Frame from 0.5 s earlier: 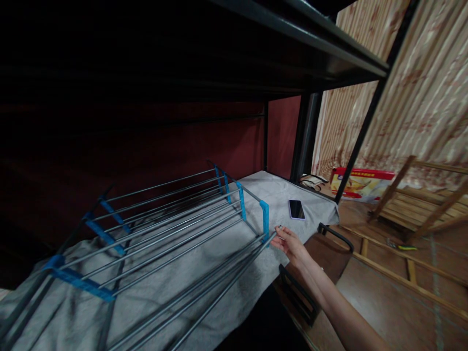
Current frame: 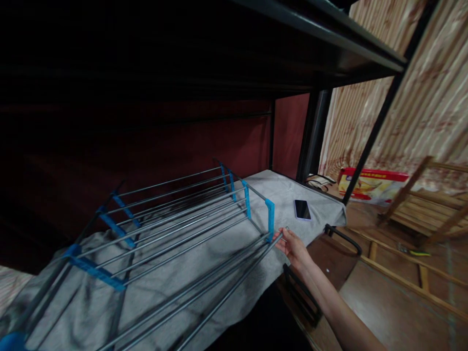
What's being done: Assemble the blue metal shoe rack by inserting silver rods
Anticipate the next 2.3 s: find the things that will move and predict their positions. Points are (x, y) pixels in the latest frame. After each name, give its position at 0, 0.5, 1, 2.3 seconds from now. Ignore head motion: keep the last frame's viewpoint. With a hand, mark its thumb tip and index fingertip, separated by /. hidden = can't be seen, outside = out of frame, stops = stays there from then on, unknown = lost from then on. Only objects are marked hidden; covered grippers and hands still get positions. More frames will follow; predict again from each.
right hand: (281, 230)/(281, 231) (277, 243)/(277, 241) (276, 258)/(278, 256) (273, 261)/(276, 258)

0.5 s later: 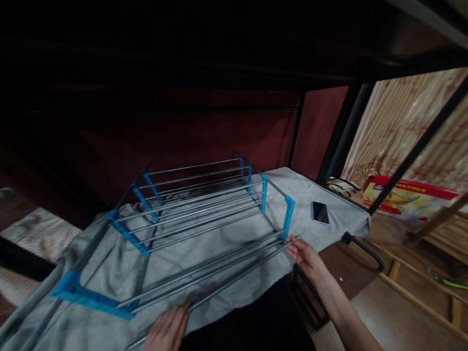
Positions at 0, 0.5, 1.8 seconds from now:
right hand: (292, 239)/(292, 238) (288, 254)/(290, 252) (285, 256)/(287, 254)

